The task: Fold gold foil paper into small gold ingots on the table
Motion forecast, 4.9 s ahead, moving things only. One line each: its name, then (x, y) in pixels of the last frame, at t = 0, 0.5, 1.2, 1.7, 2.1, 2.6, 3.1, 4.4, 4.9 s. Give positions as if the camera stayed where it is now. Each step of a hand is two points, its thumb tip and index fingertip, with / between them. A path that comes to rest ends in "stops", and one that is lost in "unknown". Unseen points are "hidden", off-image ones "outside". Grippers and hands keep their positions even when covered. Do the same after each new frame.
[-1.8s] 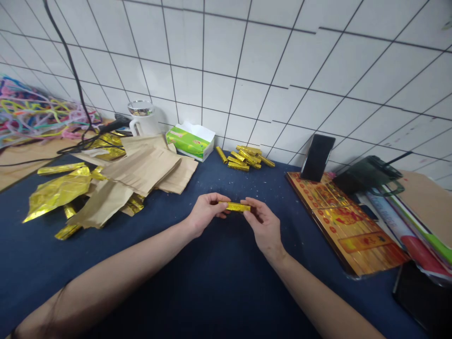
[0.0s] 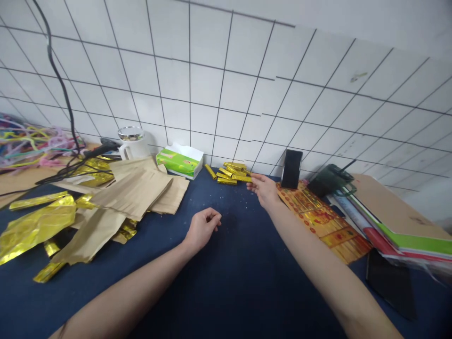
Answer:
gold foil sheet with brown paper back: (134, 192) (134, 192) (134, 192) (140, 186) (141, 189) (223, 218) (226, 227) stops
left hand: (221, 216)/(220, 221) (221, 216)/(220, 220) (189, 193)/(190, 187) (146, 194)/(149, 195) (136, 182)/(139, 185) (223, 241)/(225, 243) (220, 251)/(223, 252) (213, 241)/(213, 241) (212, 242)/(214, 235)
right hand: (250, 176)/(252, 175) (244, 181)/(244, 183) (226, 214)/(224, 219) (227, 216)/(224, 221) (227, 216)/(225, 222) (255, 203)/(248, 202) (249, 253)/(241, 250) (248, 236)/(247, 242) (248, 238)/(245, 242)

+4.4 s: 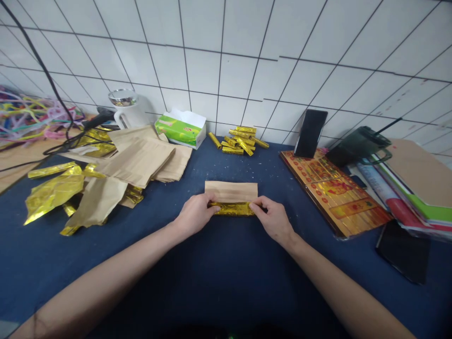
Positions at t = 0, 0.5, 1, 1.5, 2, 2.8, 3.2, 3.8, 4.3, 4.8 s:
gold foil sheet with brown paper back: (232, 199) (232, 199) (232, 200) (232, 201) (231, 201) (232, 198) (234, 197) (236, 199) (234, 214) (232, 213)
left hand: (216, 208)/(217, 208) (216, 209)/(218, 203) (215, 211)/(217, 203) (214, 210)/(219, 196) (212, 207)/(216, 194) (232, 247)/(230, 212) (227, 241)/(226, 203) (225, 239)/(223, 201) (225, 223)/(225, 198) (227, 224)/(225, 197)
right hand: (253, 204)/(251, 209) (252, 206)/(250, 209) (250, 208)/(250, 212) (251, 208)/(251, 209) (252, 206)/(257, 211) (251, 213)/(245, 212) (238, 231)/(230, 215) (238, 250)/(239, 225) (221, 311)/(212, 250) (228, 250)/(221, 232)

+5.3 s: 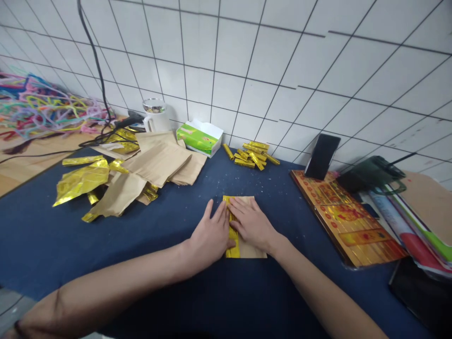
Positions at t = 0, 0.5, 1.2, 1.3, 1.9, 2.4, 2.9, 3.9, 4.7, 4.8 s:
gold foil sheet with brown paper back: (244, 228) (244, 226) (236, 229) (237, 229) (237, 225) (233, 238) (230, 227) (238, 224) stops
left hand: (235, 238)/(231, 213) (231, 257)/(233, 243) (220, 223)/(217, 215) (219, 222)/(217, 216) (222, 208)/(218, 211) (224, 215)/(225, 222) (215, 205)/(216, 209) (219, 212)/(226, 207) (238, 260)/(237, 218) (237, 262)/(235, 221)
right hand: (231, 219)/(226, 204) (233, 218)/(229, 206) (246, 204)/(243, 201) (248, 203)/(248, 203) (252, 196)/(249, 201) (244, 218)/(245, 226) (251, 212)/(252, 219) (257, 211)/(262, 219) (246, 257)/(248, 217) (251, 257)/(249, 218)

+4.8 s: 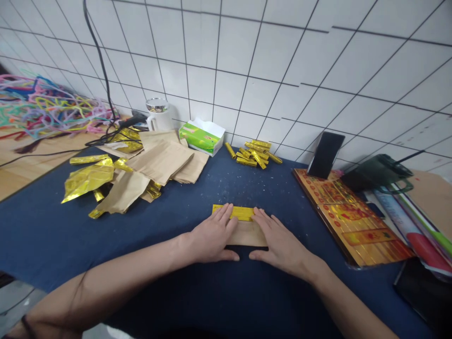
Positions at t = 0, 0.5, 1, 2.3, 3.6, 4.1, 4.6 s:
left hand: (238, 261)/(237, 220) (232, 223)/(233, 223) (232, 227)/(232, 230) (232, 226)/(235, 220) (245, 265)/(236, 216) (248, 272)/(243, 220) (248, 270)/(242, 219)
right hand: (252, 256)/(251, 217) (261, 226)/(256, 229) (258, 228)/(256, 231) (257, 223)/(257, 229) (257, 225)/(251, 216) stops

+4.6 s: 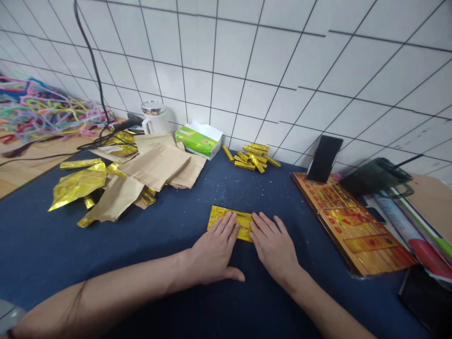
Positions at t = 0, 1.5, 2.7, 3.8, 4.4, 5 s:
left hand: (246, 282)/(240, 226) (252, 277)/(245, 219) (247, 269)/(240, 218) (254, 293)/(244, 226) (237, 272)/(225, 220) (243, 262)/(237, 215)
right hand: (254, 231)/(249, 223) (237, 252)/(242, 222) (237, 251)/(248, 217) (236, 249)/(239, 218) (234, 252)/(240, 218) (237, 247)/(240, 218)

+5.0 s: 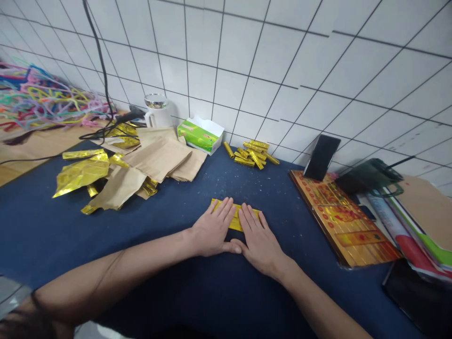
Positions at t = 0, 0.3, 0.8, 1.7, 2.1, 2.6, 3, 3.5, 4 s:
gold foil sheet with brown paper back: (236, 216) (236, 216) (237, 216) (233, 217) (235, 218) (239, 224) (239, 229) (238, 229) (235, 227)

